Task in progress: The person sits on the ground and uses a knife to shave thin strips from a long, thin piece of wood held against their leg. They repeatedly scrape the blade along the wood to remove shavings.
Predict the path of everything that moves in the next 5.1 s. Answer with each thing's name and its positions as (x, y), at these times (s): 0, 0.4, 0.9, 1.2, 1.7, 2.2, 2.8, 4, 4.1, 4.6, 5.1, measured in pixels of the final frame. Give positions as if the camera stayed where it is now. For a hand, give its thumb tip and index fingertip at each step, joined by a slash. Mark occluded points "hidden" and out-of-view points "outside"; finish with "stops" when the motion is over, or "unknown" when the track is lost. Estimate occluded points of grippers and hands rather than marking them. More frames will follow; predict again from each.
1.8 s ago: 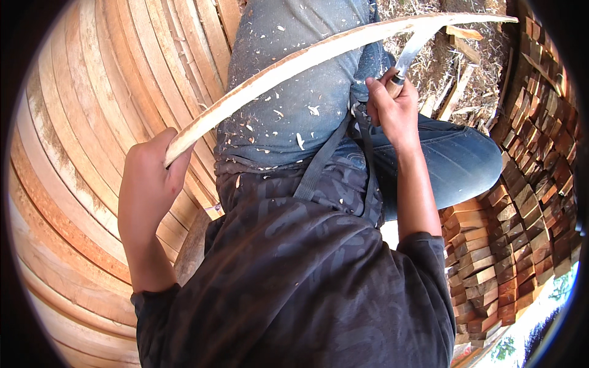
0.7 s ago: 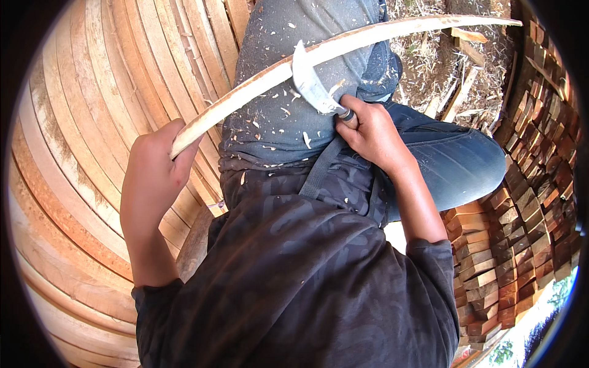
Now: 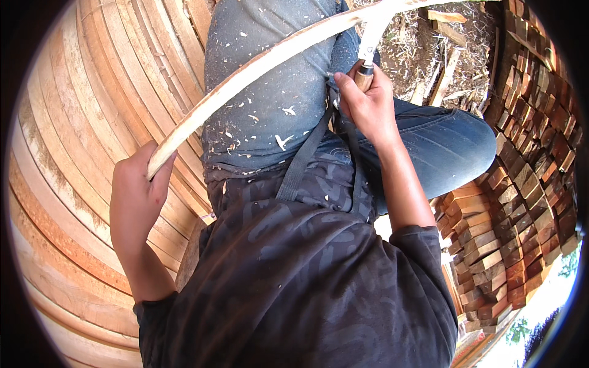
long thin wooden stick: (293, 45) (291, 49) (285, 54) (280, 57) (274, 61) (274, 63) (282, 56) (290, 49) (290, 48) (297, 56) (292, 46)
curved knife with wooden handle: (369, 46) (319, 68) (317, 72) (323, 66) (317, 69) (334, 63) (320, 67) (405, 39) (405, 36) (335, 44) (370, 46)
left hand: (171, 148)/(160, 168) (171, 149)/(160, 168) (173, 151)/(159, 167) (172, 149)/(158, 169) (174, 149)/(160, 168) (176, 150)/(163, 166) (174, 149)/(161, 166) (172, 165)/(160, 182) (171, 166)/(158, 184) (156, 175)/(146, 216) (172, 139)/(175, 174)
right hand: (326, 91)/(334, 93) (316, 96)/(324, 93) (316, 100)/(325, 95) (318, 100)/(325, 93) (312, 115)/(317, 107) (317, 116)/(327, 109) (314, 108)/(318, 100) (399, 62)/(386, 54) (400, 60)/(387, 52) (345, 86)/(359, 73) (377, 78)/(382, 79)

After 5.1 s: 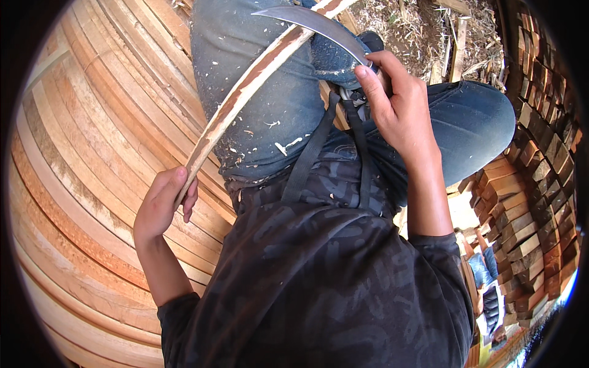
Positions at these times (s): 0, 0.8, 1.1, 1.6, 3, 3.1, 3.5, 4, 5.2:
long thin wooden stick: (272, 57) (297, 71) (306, 74) (341, 30) (358, 13) (355, 14) (354, 14) (356, 20) (336, 30)
curved knife with wooden handle: (342, 39) (305, 83) (403, 26) (395, 23) (382, 12) (351, 29) outside (401, 3) (369, 20)
left hand: (181, 164)/(191, 192) (206, 186)/(205, 221) (213, 196)/(210, 224) (220, 200)/(208, 222) (213, 184)/(208, 215) (219, 187)/(213, 220) (217, 187)/(210, 219) (224, 192)/(213, 222) (225, 193)/(223, 208)
right hand: (356, 70)/(367, 69) (313, 101)/(350, 106) (404, 45)/(418, 74) (396, 39)/(413, 68) (385, 22)/(410, 50) (360, 41)/(394, 59) (412, 9)/(432, 42) (410, 14)/(428, 45) (383, 30)/(409, 52)

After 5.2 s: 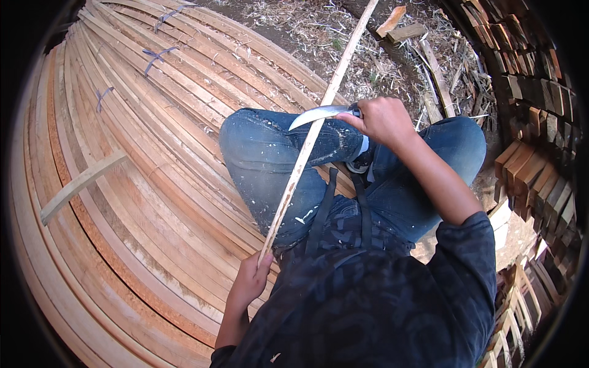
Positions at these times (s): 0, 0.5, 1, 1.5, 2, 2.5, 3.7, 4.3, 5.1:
long thin wooden stick: (316, 127) (295, 111) (298, 106) (296, 117) (297, 120) (294, 129) (295, 133) (291, 135) (289, 134)
curved knife with wooden handle: (331, 111) (345, 81) (349, 70) (341, 101) (357, 97) (332, 106) (349, 79) (326, 145) (332, 103)
left hand: (269, 255)/(269, 267) (245, 233)/(236, 242) (255, 222)/(242, 228) (259, 219)/(244, 224) (253, 225)/(244, 227) (251, 224)/(243, 227) (251, 228)/(242, 226) (252, 224)/(244, 226) (254, 224)/(250, 231)
right hand: (340, 117)/(371, 118) (353, 89)/(380, 104) (346, 102)/(351, 97) (336, 135)/(339, 132) (345, 129)/(345, 125) (342, 129)/(339, 129) (341, 109)/(338, 109) (337, 138)/(334, 141) (339, 127)/(336, 127)

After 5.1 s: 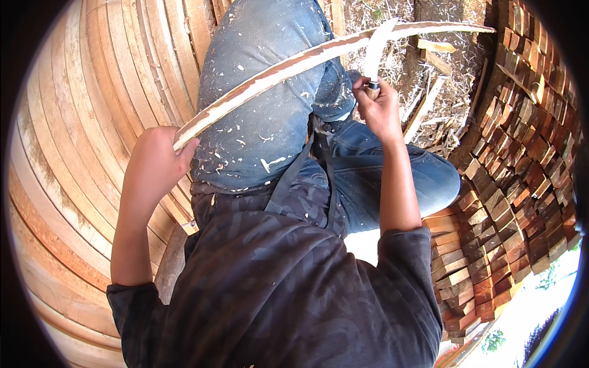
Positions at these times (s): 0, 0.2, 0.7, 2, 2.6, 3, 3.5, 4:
long thin wooden stick: (312, 56) (317, 54) (315, 55) (310, 58) (312, 53) (343, 47) (389, 4) (271, 1)
curved knife with wooden handle: (372, 65) (363, 65) (334, 71) (336, 75) (364, 65) (363, 85) (392, 73) (375, 64)
left hand: (192, 139)/(180, 146) (194, 137)/(182, 145) (193, 137)/(180, 146) (198, 138)/(179, 146) (195, 138)/(176, 146) (193, 142)/(169, 159) (130, 120)/(108, 155) (44, 240)/(51, 258)
right hand: (356, 89)/(355, 87) (343, 93)/(342, 92) (336, 90)/(330, 90) (336, 102)/(334, 98) (341, 90)/(339, 86) (343, 110)/(343, 106) (376, 95)/(369, 81) (366, 82)/(359, 72)

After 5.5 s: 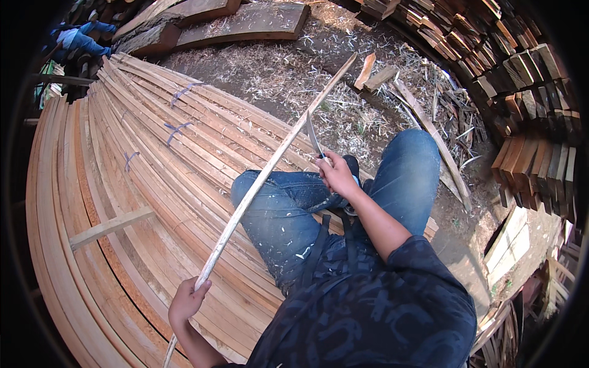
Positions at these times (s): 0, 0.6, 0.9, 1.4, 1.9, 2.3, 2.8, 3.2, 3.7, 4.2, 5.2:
long thin wooden stick: (252, 193) (233, 220) (227, 233) (224, 251) (225, 254) (228, 252) (234, 253) (236, 251) (240, 244) (236, 204) (308, 161)
curved knife with wooden handle: (315, 144) (295, 160) (277, 196) (263, 205) (284, 185) (287, 190) (288, 215) (297, 184) (297, 181) (307, 165) (343, 141)
left hand: (209, 282)/(205, 291) (182, 302)/(176, 304) (190, 301)/(181, 299) (206, 294)/(196, 292) (205, 291)/(198, 293) (206, 294)/(199, 293) (208, 303)/(200, 296) (207, 300)/(201, 292) (206, 296)/(200, 294) (198, 291)/(194, 297) (270, 258)/(264, 262)
right hand: (317, 161)/(318, 157) (302, 174)/(300, 172) (288, 208)/(287, 197) (283, 218)/(280, 204) (299, 194)/(291, 200) (295, 212)/(295, 210) (303, 238)/(302, 232) (301, 228)/(301, 224) (305, 228)/(304, 222) (313, 196)/(315, 191) (339, 172)/(344, 172)

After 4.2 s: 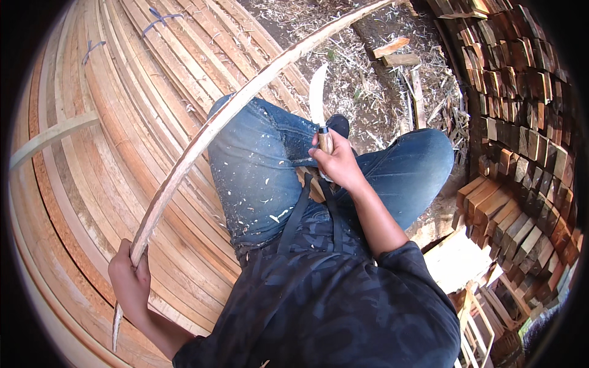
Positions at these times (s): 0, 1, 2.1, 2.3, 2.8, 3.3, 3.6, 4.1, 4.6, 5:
long thin wooden stick: (210, 132) (315, 107) (301, 112) (306, 112) (328, 99) (316, 105) (317, 108) (306, 124) (295, 138) (290, 143)
curved knife with wooden handle: (318, 112) (367, 106) (308, 117) (353, 89) (316, 118) (306, 143) (310, 143) (343, 108) (354, 118) (350, 119)
left hand: (140, 248)/(134, 257) (231, 210)/(222, 211) (235, 200)/(226, 201) (236, 200)/(226, 202) (240, 198)/(228, 197) (240, 200)/(229, 200) (239, 200)/(228, 200) (243, 201)/(233, 202) (241, 203)/(232, 203) (242, 203)/(230, 206)
right hand: (310, 151)/(315, 146) (348, 136)/(354, 138) (336, 138)/(336, 130) (334, 134)/(336, 128) (334, 137)/(339, 136) (338, 153)/(336, 145) (336, 146)/(334, 139) (338, 143)/(338, 143) (343, 153)/(344, 151) (342, 157)/(341, 156)

